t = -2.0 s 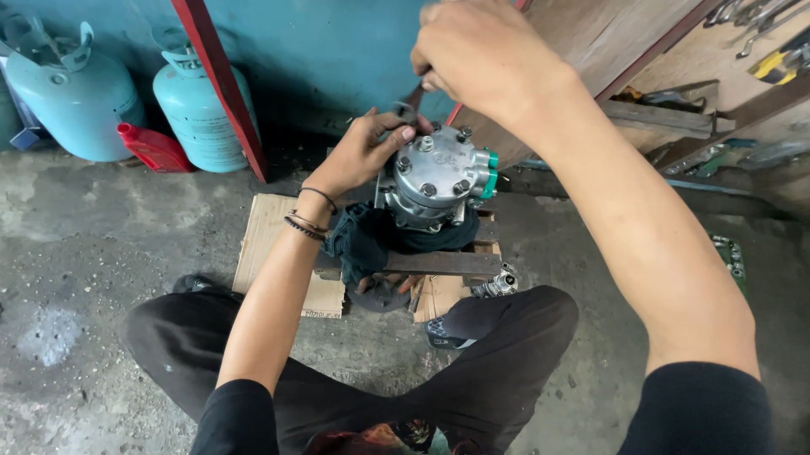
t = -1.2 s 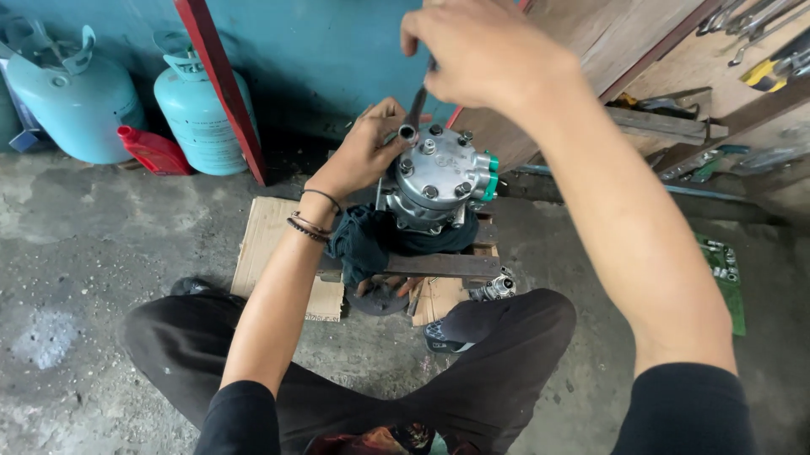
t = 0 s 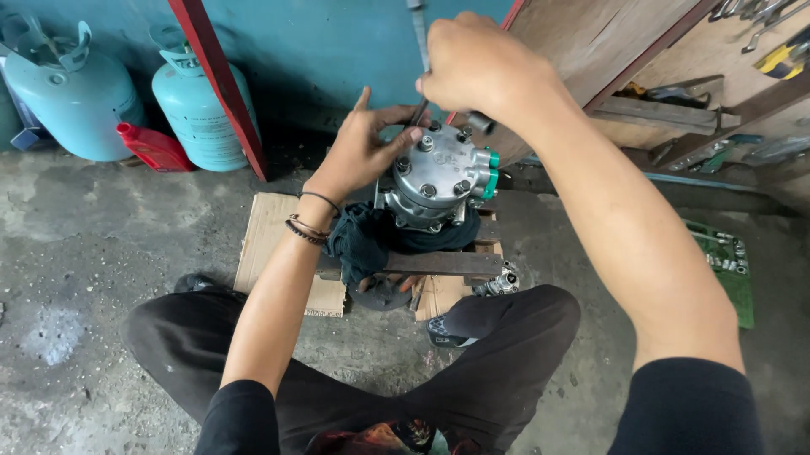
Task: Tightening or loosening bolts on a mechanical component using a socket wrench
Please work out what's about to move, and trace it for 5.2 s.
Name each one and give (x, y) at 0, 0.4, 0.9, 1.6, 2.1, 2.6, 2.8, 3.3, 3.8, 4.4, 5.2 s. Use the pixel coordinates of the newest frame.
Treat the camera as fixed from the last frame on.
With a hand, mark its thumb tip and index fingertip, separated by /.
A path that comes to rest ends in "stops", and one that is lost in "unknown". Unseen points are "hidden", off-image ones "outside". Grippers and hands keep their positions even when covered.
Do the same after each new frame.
Y-shaped socket wrench: (429, 78) (445, 87) (414, 86) (421, 89) (419, 84) (410, 91) (424, 75) (427, 84) (417, 78) (459, 99) (424, 104)
left hand: (421, 134)/(424, 118) (422, 126)/(430, 123) (417, 129)/(428, 125) (415, 130)/(431, 132) (411, 131)/(427, 123) (409, 135)/(423, 121) (397, 137)/(412, 106) (429, 54)/(414, 87) (419, 75)/(398, 92) (424, 115)/(436, 112) (422, 141)/(443, 130)
right hand: (448, 85)/(456, 86) (442, 45)/(461, 58) (433, 81)/(425, 68) (458, 62)/(420, 28) (433, 90)/(448, 94) (429, 86)/(428, 79) (430, 79)/(451, 77) (448, 89)/(432, 109) (425, 136)/(412, 115) (414, 148)/(414, 126) (412, 154)/(428, 138)

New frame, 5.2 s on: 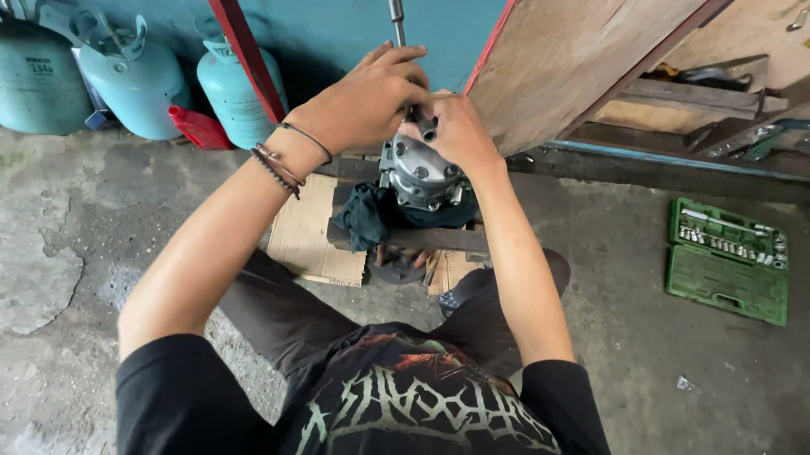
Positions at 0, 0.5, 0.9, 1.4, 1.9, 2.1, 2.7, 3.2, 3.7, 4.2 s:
Y-shaped socket wrench: (410, 91) (408, 52) (415, 90) (407, 80) (417, 79) (404, 88) (415, 57) (409, 92) (417, 67) (407, 93)
left hand: (408, 122)/(426, 113) (420, 72)/(390, 39) (395, 84)/(427, 86) (393, 97)/(415, 106) (425, 102)/(390, 88) (383, 87)/(414, 76) (426, 46)/(398, 30) (395, 85)/(412, 96) (426, 100)/(386, 85) (411, 78)/(407, 89)
right hand: (407, 133)/(421, 119) (402, 126)/(413, 110) (402, 125)/(410, 105) (402, 130)/(404, 114) (402, 132)/(408, 115) (397, 130)/(402, 118) (401, 121)/(407, 112) (403, 132)/(403, 117) (410, 129)/(409, 112) (403, 129)/(402, 111)

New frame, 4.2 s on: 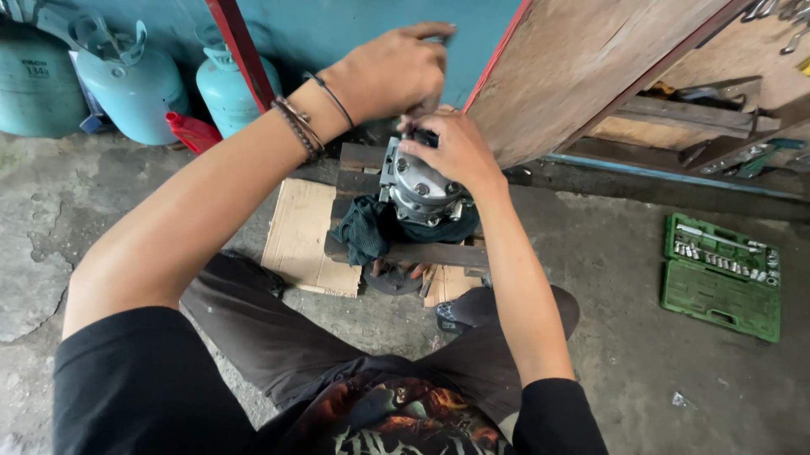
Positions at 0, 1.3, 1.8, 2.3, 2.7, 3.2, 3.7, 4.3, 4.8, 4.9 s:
Y-shaped socket wrench: (410, 114) hidden (411, 112) (417, 116) (422, 109) (423, 98) (416, 95) (435, 79) (431, 90) (433, 90)
right hand: (405, 149)/(405, 130) (406, 149)/(415, 137) (400, 152)/(403, 140) (411, 153)/(410, 138) (409, 151)/(412, 146) (408, 146)/(421, 137) (403, 145)/(414, 140) (418, 142)/(426, 141) (410, 139)/(416, 138) (408, 138)/(414, 137)

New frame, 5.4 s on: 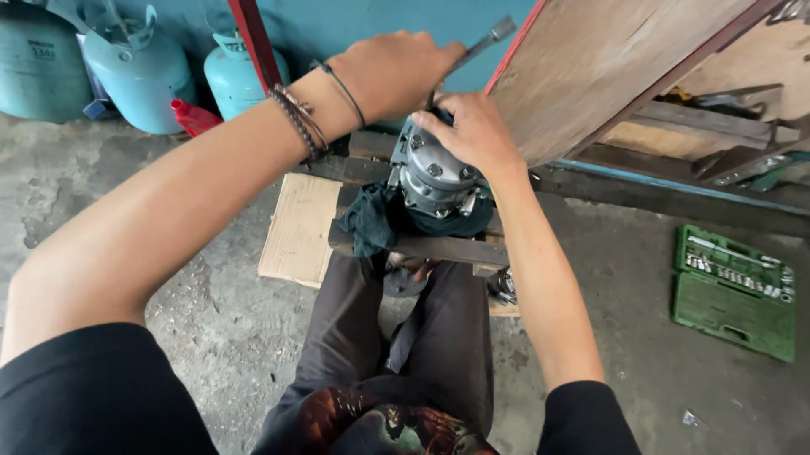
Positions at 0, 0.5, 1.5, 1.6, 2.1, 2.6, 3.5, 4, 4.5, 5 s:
Y-shaped socket wrench: (451, 67) (448, 45) (519, 76) (522, 81) (524, 70) (502, 77) (528, 81) (507, 84) (534, 45) (514, 69)
left hand: (425, 87)/(438, 56) (435, 78)/(435, 47) (507, 78)/(531, 67) (507, 79)/(525, 74) (509, 70)/(529, 65) (485, 64)/(498, 76) (529, 75)/(585, 45) (504, 86)/(594, 33) (494, 73)/(493, 73) (486, 47)/(525, 58)
right hand: (421, 119)/(430, 118) (444, 91)/(435, 78) (490, 124)/(483, 111) (490, 125)/(483, 110) (490, 123)/(482, 111) (480, 119)/(492, 101) (485, 120)/(493, 110) (484, 125)/(488, 119) (482, 120)/(488, 120) (481, 121)/(484, 109)

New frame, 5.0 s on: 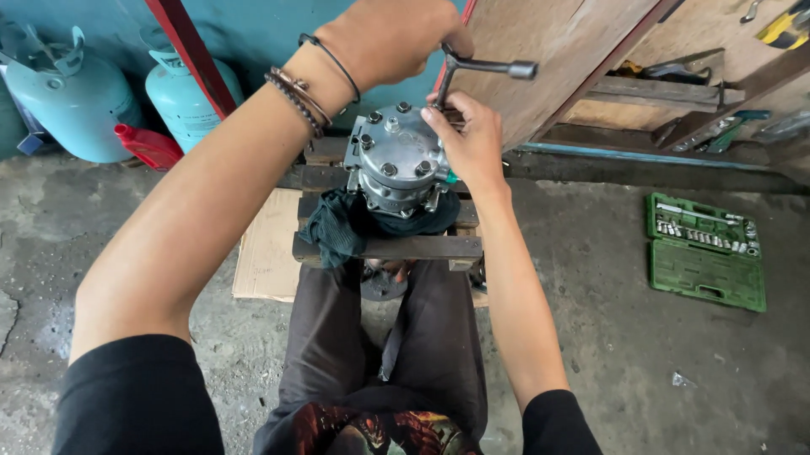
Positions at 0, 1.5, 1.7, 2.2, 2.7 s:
Y-shaped socket wrench: (453, 61) (453, 75) (445, 87) (457, 71) (452, 65)
left hand: (421, 40)/(463, 48) (465, 33)/(447, 31) (448, 52)/(445, 44) (478, 28)/(460, 40) (454, 45)/(464, 53)
right hand: (429, 117)/(430, 104) (425, 117)/(435, 115) (424, 115)/(436, 118) (423, 116)/(431, 121) (432, 107)/(428, 100)

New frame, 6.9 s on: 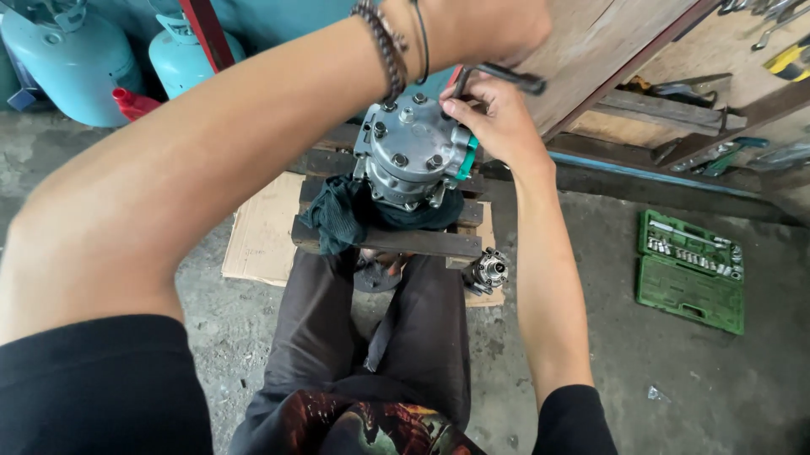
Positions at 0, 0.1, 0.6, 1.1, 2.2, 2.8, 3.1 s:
Y-shaped socket wrench: (481, 67) (487, 77) (478, 63) (484, 74) (491, 73) (484, 63) (497, 47)
left hand: (511, 32)/(484, 41) (499, 32)/(476, 45) (472, 55)/(488, 61) (476, 63)/(474, 80) (516, 29)/(496, 43) (510, 52)/(474, 35) (485, 46)/(479, 55)
right hand: (448, 108)/(444, 101) (447, 107)/(444, 101) (451, 108)/(452, 99) (442, 108)/(449, 101) (446, 113)/(452, 115) (456, 107)/(447, 100) (451, 108)/(457, 114)

